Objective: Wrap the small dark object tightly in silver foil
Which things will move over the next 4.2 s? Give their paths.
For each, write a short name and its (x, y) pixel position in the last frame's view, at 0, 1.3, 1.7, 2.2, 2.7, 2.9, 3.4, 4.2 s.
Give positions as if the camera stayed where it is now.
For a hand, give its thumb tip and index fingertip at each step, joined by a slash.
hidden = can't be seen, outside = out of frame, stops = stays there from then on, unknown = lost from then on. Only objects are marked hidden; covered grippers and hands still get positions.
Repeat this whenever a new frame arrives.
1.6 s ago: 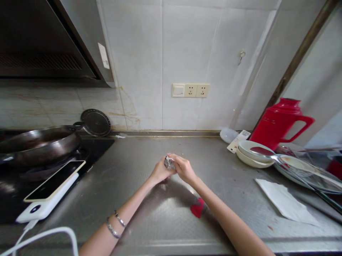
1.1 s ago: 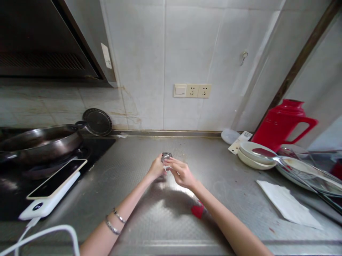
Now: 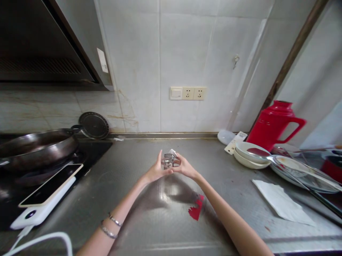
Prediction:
small shiny faceted object: (169, 161) (167, 166) (167, 165) (170, 170) (169, 171) (169, 171) (169, 168) (168, 167)
small white wipe: (173, 152) (172, 155) (173, 157) (170, 159) (167, 164) (168, 166) (169, 157) (175, 153)
left hand: (173, 172)/(163, 150) (175, 176)/(168, 158) (175, 174)/(167, 159) (176, 181)/(171, 163) (176, 179)/(171, 163) (177, 178)/(171, 162) (176, 177)/(169, 161) (177, 175)/(169, 164)
right hand: (169, 170)/(168, 155) (174, 158)/(169, 160) (176, 161)/(170, 160) (172, 160)/(170, 165) (171, 168)/(164, 166) (171, 167)/(165, 168) (172, 159)/(167, 159) (179, 155)/(173, 155)

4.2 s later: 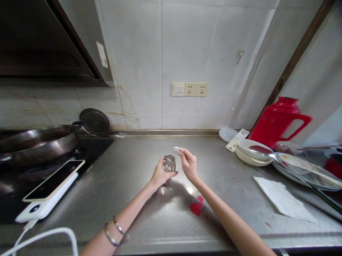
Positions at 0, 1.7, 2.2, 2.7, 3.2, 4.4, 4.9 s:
small white wipe: (177, 149) (164, 169) (169, 159) (176, 151) (171, 153) (174, 154) (170, 156)
left hand: (178, 172)/(171, 161) (175, 167)/(168, 160) (176, 165)/(170, 161) (177, 166)/(169, 161) (177, 165)/(172, 161) (177, 175)/(169, 156) (178, 179)/(171, 159)
right hand: (180, 152)/(175, 151) (170, 169)/(162, 166) (173, 161)/(167, 156) (180, 151)/(176, 153) (174, 167)/(167, 153) (174, 155)/(172, 161) (173, 155)/(170, 160)

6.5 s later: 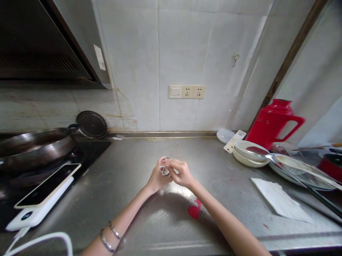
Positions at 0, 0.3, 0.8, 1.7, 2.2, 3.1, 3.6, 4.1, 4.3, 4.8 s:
small shiny faceted object: (166, 169) (168, 167) (166, 167) (164, 168) (164, 166) (165, 164) (166, 167) (164, 162) (166, 165) (163, 163)
small white wipe: (163, 166) (171, 153) (165, 161) (161, 165) (169, 155) (170, 157) (165, 161) (162, 169) (170, 154) (161, 163)
right hand: (168, 166)/(162, 167) (174, 154)/(170, 154) (171, 162)/(165, 161) (168, 168)/(159, 165) (175, 158)/(169, 158) (175, 158)/(171, 158) (171, 164)/(163, 160) (170, 170)/(160, 166) (175, 158)/(168, 155) (169, 169)/(160, 165)

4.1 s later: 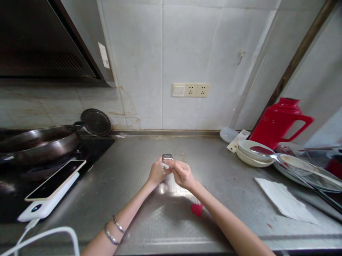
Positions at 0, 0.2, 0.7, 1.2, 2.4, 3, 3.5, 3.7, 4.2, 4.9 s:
small white wipe: (166, 166) (173, 152) (164, 161) (179, 149) (176, 153) (174, 155) (178, 149) (173, 153) (171, 155) (174, 153)
left hand: (172, 168)/(170, 163) (177, 170)/(172, 161) (173, 167)/(170, 160) (174, 166)/(169, 162) (177, 174)/(164, 151) (175, 173)/(167, 154) (177, 175)/(169, 155) (177, 175)/(170, 156) (176, 173)/(167, 155) (174, 172)/(167, 154)
right hand: (174, 167)/(164, 164) (178, 156)/(172, 153) (172, 166)/(164, 162) (182, 150)/(178, 151) (169, 166)/(169, 154) (174, 155)/(167, 156) (181, 149)/(178, 149) (177, 153)/(173, 152) (175, 158)/(169, 156) (181, 154)/(173, 152)

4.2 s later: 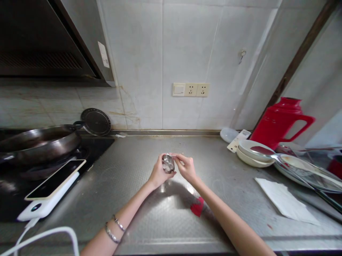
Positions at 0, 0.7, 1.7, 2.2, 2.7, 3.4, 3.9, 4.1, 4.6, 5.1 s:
small white wipe: (170, 155) (174, 153) (168, 156) (168, 158) (169, 157) (168, 158) (176, 150) (171, 156) (165, 163) (173, 153)
left hand: (176, 173)/(167, 155) (174, 172)/(167, 154) (175, 174)/(167, 153) (175, 174)/(168, 154) (175, 174)/(169, 154) (175, 171)/(170, 157) (178, 174)/(171, 159) (178, 174)/(172, 159) (173, 169)/(170, 162) (175, 167)/(170, 162)
right hand: (175, 158)/(169, 156) (180, 154)/(173, 152) (173, 160)/(167, 158) (173, 161)/(167, 161) (172, 160)/(166, 159) (173, 163)/(165, 159) (178, 152)/(173, 152) (173, 159)/(167, 157) (172, 167)/(163, 164) (176, 154)/(171, 154)

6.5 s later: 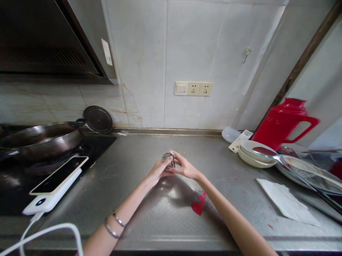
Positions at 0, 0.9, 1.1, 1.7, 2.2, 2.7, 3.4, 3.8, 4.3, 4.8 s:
small white wipe: (172, 153) (174, 151) (176, 151) (173, 156) (178, 149) (178, 152) (178, 152) (173, 152) (175, 150) (170, 160)
left hand: (173, 157)/(175, 161) (177, 168)/(168, 151) (177, 172)/(170, 152) (174, 172)/(168, 153) (175, 171)/(169, 153) (174, 173)/(170, 154) (175, 168)/(168, 154) (178, 168)/(169, 155) (179, 170)/(172, 159) unknown
right hand: (170, 170)/(168, 151) (174, 154)/(168, 152) (178, 150)/(172, 152) (177, 158)/(169, 156) (180, 150)/(175, 150) (181, 152)/(175, 154) (181, 152)/(175, 152) (176, 155)/(171, 153) (178, 152)/(173, 151) (175, 160)/(168, 160)

